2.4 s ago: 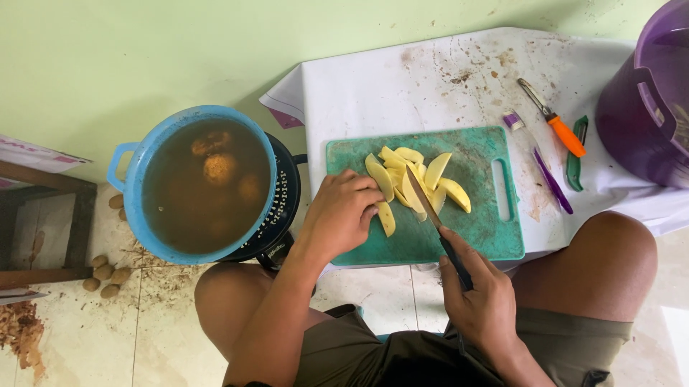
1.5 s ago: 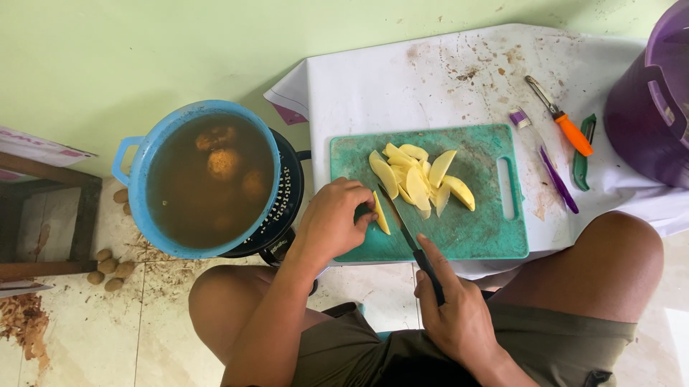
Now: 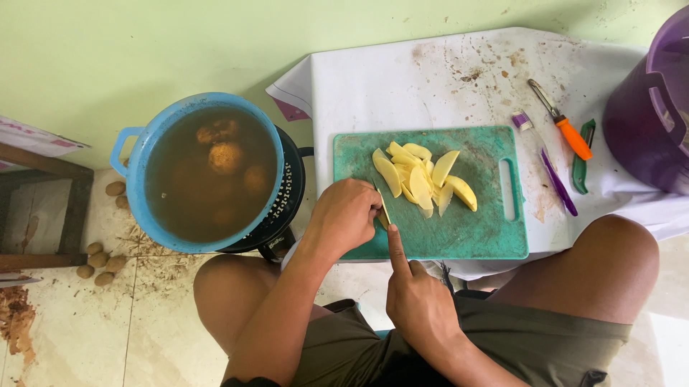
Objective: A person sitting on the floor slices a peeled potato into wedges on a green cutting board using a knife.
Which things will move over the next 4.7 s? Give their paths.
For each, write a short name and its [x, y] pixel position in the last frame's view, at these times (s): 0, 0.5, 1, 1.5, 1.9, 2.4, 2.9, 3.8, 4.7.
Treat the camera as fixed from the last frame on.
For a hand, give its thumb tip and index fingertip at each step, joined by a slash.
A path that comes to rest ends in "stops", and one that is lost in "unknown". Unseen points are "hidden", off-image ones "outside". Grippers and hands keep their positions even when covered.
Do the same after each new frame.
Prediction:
black-handled kitchen knife: [392, 233] [395, 236] [408, 238] [426, 245] [406, 237] [406, 238] [403, 235] [409, 242] [453, 224]
left hand: [365, 214]/[370, 218] [365, 215]/[372, 217] [370, 213]/[375, 216] [371, 213]/[374, 217] [368, 212]/[373, 215] [369, 217]/[373, 218] [366, 216]/[370, 218] [368, 212]/[371, 218] [417, 231]/[423, 197]
right hand: [397, 279]/[399, 228] [404, 293]/[402, 242] [423, 293]/[419, 245] [450, 308]/[441, 256] [429, 286]/[415, 237] [428, 288]/[416, 238] [426, 284]/[412, 234] [431, 288]/[419, 240] [467, 251]/[450, 225]

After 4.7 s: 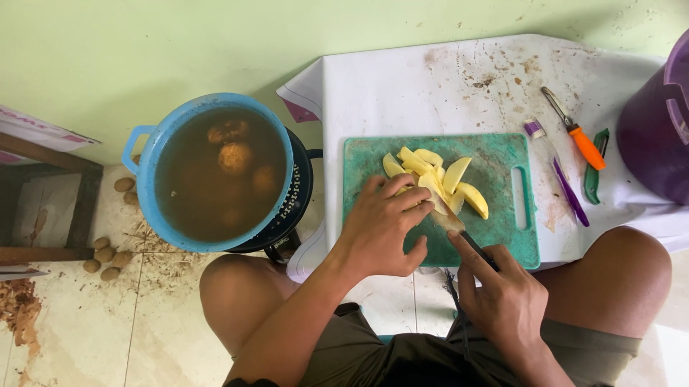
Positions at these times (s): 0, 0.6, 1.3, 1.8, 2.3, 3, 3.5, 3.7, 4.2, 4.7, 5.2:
black-handled kitchen knife: [460, 232] [457, 235] [433, 255] [413, 249] [407, 249] [406, 249] [403, 248] [402, 245] [416, 263] [408, 247] [431, 254]
peeled potato wedge: hidden hidden [383, 203] [380, 220] [386, 221] [387, 220] [385, 218] [385, 217] [385, 215] [388, 223] [392, 216]
left hand: [423, 239]/[431, 204] [423, 244]/[436, 192] [379, 219]/[372, 225] [384, 225]/[376, 235] [378, 230]/[378, 234] [374, 229]/[377, 230] [373, 228]/[372, 235] [375, 226]/[375, 232] [379, 225]/[379, 233] [382, 230]/[379, 238] [376, 218]/[375, 226]
right hand: [473, 260]/[457, 233] [472, 267]/[456, 239] [441, 295]/[442, 257] [425, 289]/[419, 249] [423, 290]/[415, 247] [420, 287]/[414, 247] [417, 281]/[411, 242] [416, 276]/[410, 243] [435, 310]/[430, 265] [421, 280]/[417, 245] [450, 290]/[440, 256]

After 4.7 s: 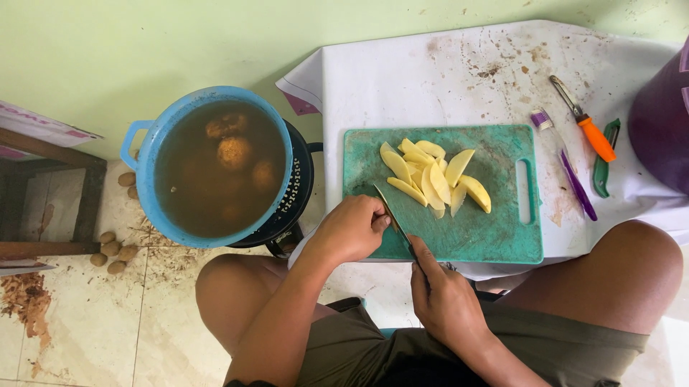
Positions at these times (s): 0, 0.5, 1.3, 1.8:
black-handled kitchen knife: [407, 240] [430, 246] [441, 248] [547, 235]
left hand: [380, 223]/[378, 231] [374, 211]/[374, 219] [396, 188]/[383, 166] [383, 211]/[392, 178]
right hand: [420, 273]/[416, 237] [450, 283]/[439, 249] [466, 279]/[450, 249] [528, 243]/[534, 256]

